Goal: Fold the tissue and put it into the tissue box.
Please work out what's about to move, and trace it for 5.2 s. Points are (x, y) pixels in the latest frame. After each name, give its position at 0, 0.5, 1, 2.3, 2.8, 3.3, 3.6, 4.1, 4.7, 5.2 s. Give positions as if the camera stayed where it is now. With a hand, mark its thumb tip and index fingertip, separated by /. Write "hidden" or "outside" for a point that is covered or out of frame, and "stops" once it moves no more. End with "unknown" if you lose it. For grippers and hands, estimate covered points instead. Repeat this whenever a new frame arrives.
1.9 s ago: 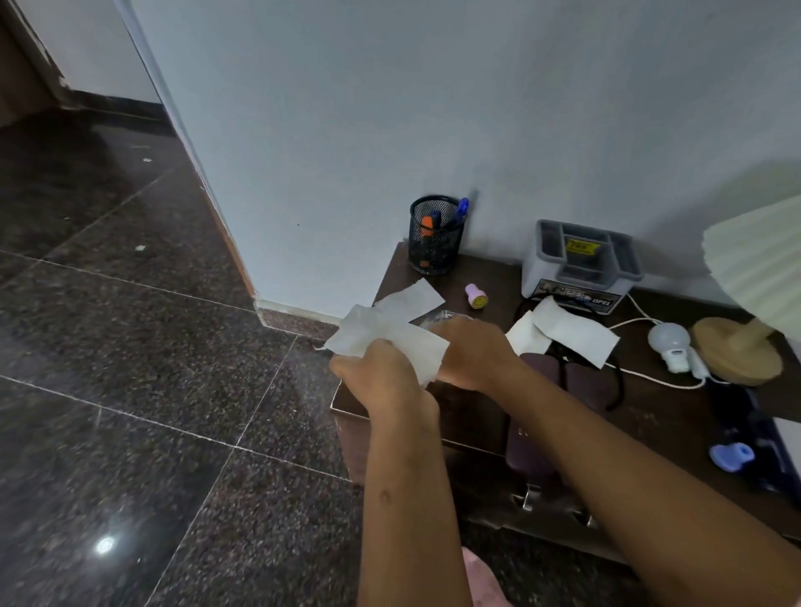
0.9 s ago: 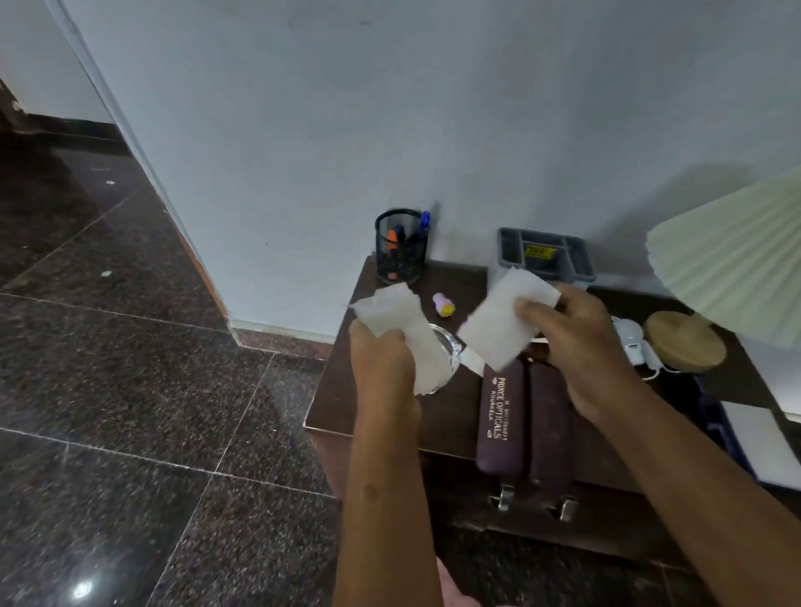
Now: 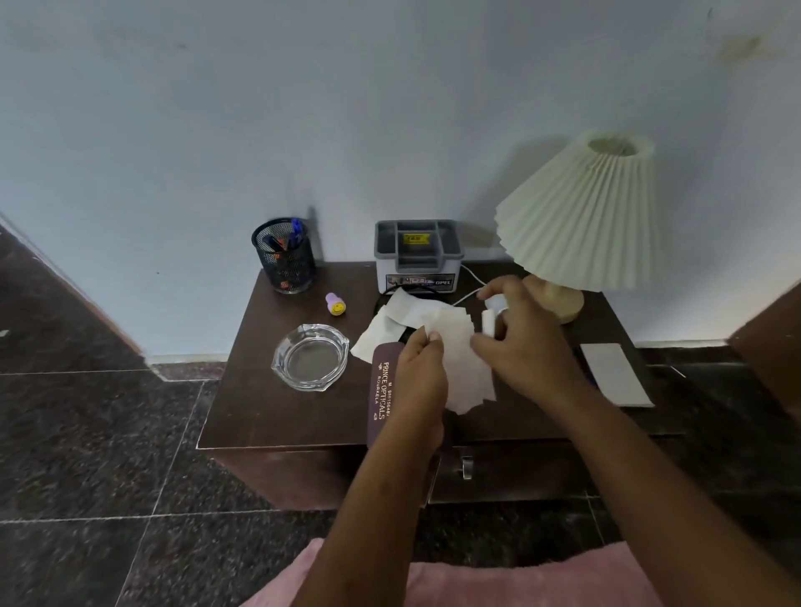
white tissue stack: (461, 360) (468, 367) (451, 374) (386, 350) (355, 334) (346, 337) (341, 348) (337, 347) (357, 350) (406, 353)
white tissue sheet: (414, 310) (414, 310) (414, 310) (402, 266) (357, 328) hidden hidden hidden hidden hidden
white tissue sheet: (376, 337) (376, 337) (376, 337) (376, 337) (376, 337) (376, 337) (376, 337) (378, 331) (383, 312) (396, 329)
left hand: (435, 335)/(459, 330) (430, 310)/(472, 320) (432, 309)/(446, 321) (357, 301)/(385, 314) (315, 289)/(365, 301) (326, 311)/(361, 308) (331, 335)/(327, 326) (326, 335)/(314, 327) (325, 307)/(357, 302) (373, 294)/(410, 302)
right hand: (471, 334)/(475, 295) (441, 330)/(448, 269) (436, 329)/(442, 313) (433, 293)/(419, 280) (383, 363)/(354, 349) (404, 385)/(350, 345) (432, 333)/(396, 317) (415, 336)/(373, 323) (418, 291)/(375, 275) (409, 309)/(384, 282)

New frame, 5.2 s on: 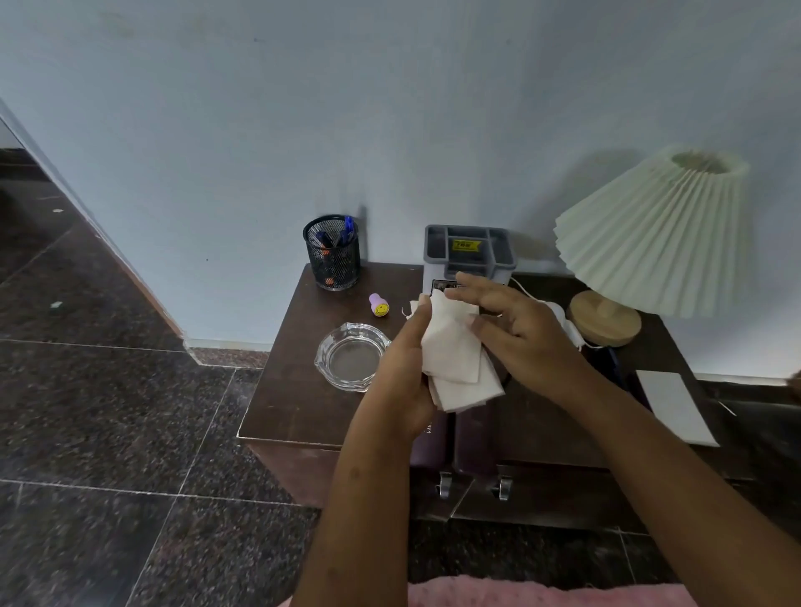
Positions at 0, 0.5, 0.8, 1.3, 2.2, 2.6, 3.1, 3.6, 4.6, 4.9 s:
white tissue stack: (458, 363) (462, 356) (456, 355) (455, 353) (436, 335) (428, 319) (440, 311) (449, 304) (484, 222) (470, 225)
white tissue sheet: (452, 337) (468, 323) (464, 336) hidden hidden hidden hidden hidden hidden hidden
left hand: (430, 299)/(465, 310) (422, 299)/(468, 308) (396, 293)/(461, 303) (434, 303)/(462, 302) (425, 303)/(426, 295) (412, 295)/(412, 284) (427, 313)/(429, 307) (433, 313)/(434, 301) (466, 330)/(441, 302) (464, 332)/(439, 307)
right hand: (466, 318)/(442, 288) (500, 287)/(471, 272) (485, 307)/(466, 283) (464, 337)/(429, 275) (453, 294)/(466, 262) (429, 332)/(425, 291) (460, 320)/(446, 290) (460, 326)/(435, 314) (491, 248)/(474, 225) (484, 245)/(462, 223)

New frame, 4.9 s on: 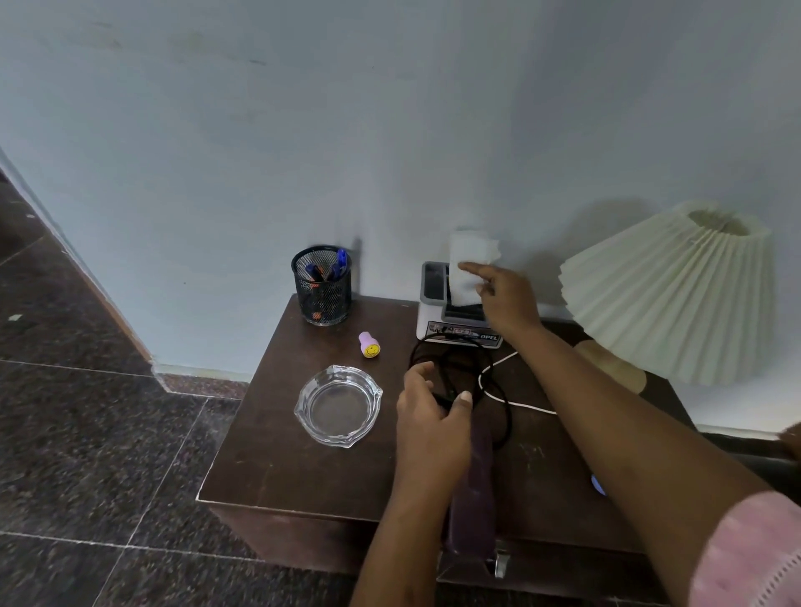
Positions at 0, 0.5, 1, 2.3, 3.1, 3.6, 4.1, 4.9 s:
white tissue stack: (471, 265) (462, 261) (467, 261) (468, 284) (463, 282) (474, 280) (468, 283) (490, 294)
left hand: (465, 388)/(437, 357) (470, 389)/(451, 363) (429, 293)/(433, 279) (454, 282)/(455, 274) (447, 275)/(450, 269) (447, 277)/(451, 275) (460, 290)/(449, 272) (460, 420)/(425, 408)
right hand: (485, 287)/(462, 263) (492, 280)/(472, 279) (486, 292)/(465, 262) (482, 278)/(473, 268) (481, 283)/(476, 272) (451, 309)/(443, 301) (486, 272)/(474, 258) (491, 465)/(493, 429)

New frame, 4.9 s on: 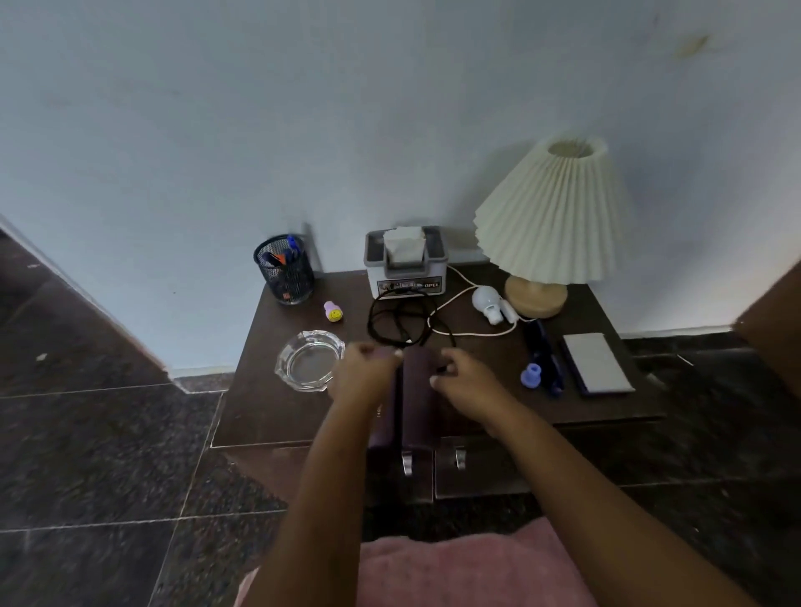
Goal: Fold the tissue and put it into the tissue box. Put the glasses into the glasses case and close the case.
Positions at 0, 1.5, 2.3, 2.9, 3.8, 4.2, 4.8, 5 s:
maroon glasses case: (403, 397) (438, 364) (462, 365) (457, 356) (448, 345) (446, 332) stops
blue-framed dark glasses: (542, 357) (542, 357) (542, 357) (535, 339) (464, 345) (448, 355) (457, 351) (456, 354)
left hand: (400, 349)/(376, 347) (381, 348)/(418, 355) (440, 379)/(443, 341) (439, 367)/(441, 335) (414, 341)/(428, 329) (406, 330)/(425, 314) (412, 341)/(425, 314) (419, 340)/(429, 313)
right hand: (429, 378)/(433, 354) (463, 402)/(444, 370) (582, 353)/(569, 338) (540, 352)/(549, 352) (469, 362)/(482, 353) (449, 358)/(440, 344) (487, 345)/(469, 337) (478, 349)/(463, 335)

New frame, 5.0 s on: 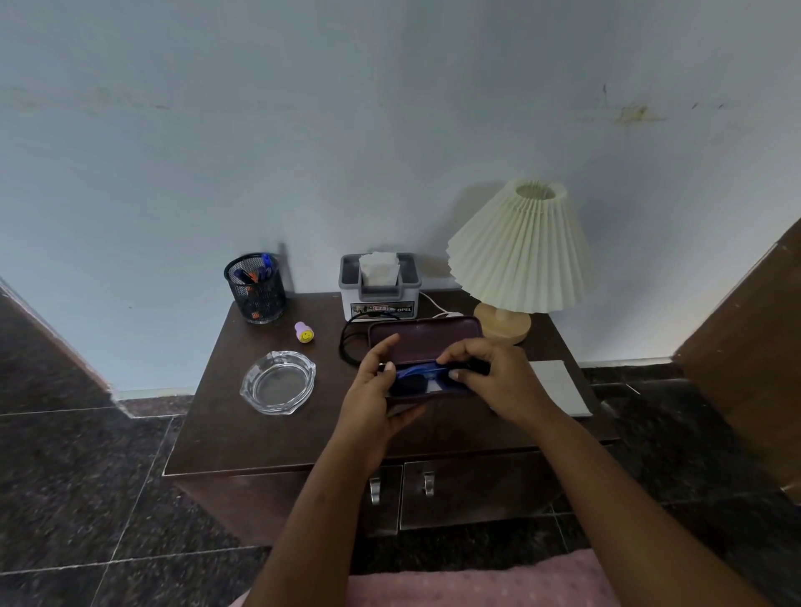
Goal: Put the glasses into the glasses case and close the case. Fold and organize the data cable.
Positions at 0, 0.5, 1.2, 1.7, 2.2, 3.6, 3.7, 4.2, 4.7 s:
maroon glasses case: (425, 358) (425, 354) (425, 369) (421, 372) (420, 382) (469, 385) (466, 384) (476, 382) (476, 382)
left hand: (394, 363)/(405, 336) (392, 360)/(370, 316) (377, 352)/(385, 356) (393, 372)/(384, 356) (393, 385)/(383, 366) (457, 431)/(432, 374) (452, 423)/(423, 378) (388, 411)/(366, 385) (387, 409)/(367, 386)
right hand: (451, 373)/(437, 359) (489, 322)/(486, 310) (468, 338)/(451, 345) (445, 357)/(449, 343) (439, 369)/(445, 351) (482, 383)/(470, 343) (476, 383)/(467, 345) (407, 375)/(410, 366) (409, 369)/(419, 360)

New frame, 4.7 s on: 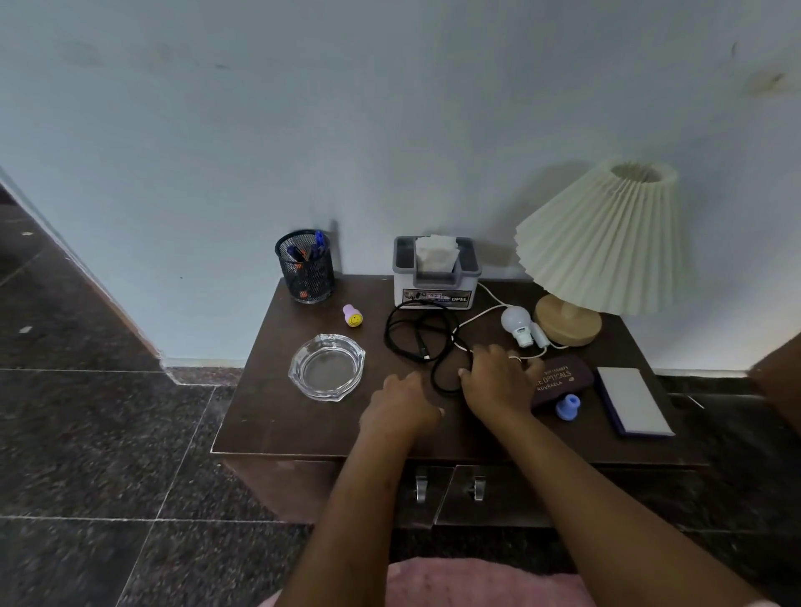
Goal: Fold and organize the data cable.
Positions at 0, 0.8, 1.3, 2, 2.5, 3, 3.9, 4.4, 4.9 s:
black data cable: (427, 338) (459, 323) (536, 402) (541, 276) (471, 287) (410, 345) (483, 360) (406, 348) (504, 368)
left hand: (441, 407)/(418, 379) (432, 317)/(427, 322) (433, 337)/(382, 296) (450, 297)/(479, 302) (434, 289)/(459, 310) (398, 297)/(425, 288) (479, 315)/(529, 328) (386, 287)/(412, 290) (493, 345)/(516, 364)
right hand: (464, 364)/(474, 355) (547, 239)/(528, 235) (592, 306)/(579, 296) (581, 299)/(555, 293) (463, 341)/(457, 348) (431, 374)/(437, 382) (493, 320)/(480, 332) (428, 376)/(439, 392) (510, 308)/(507, 323)

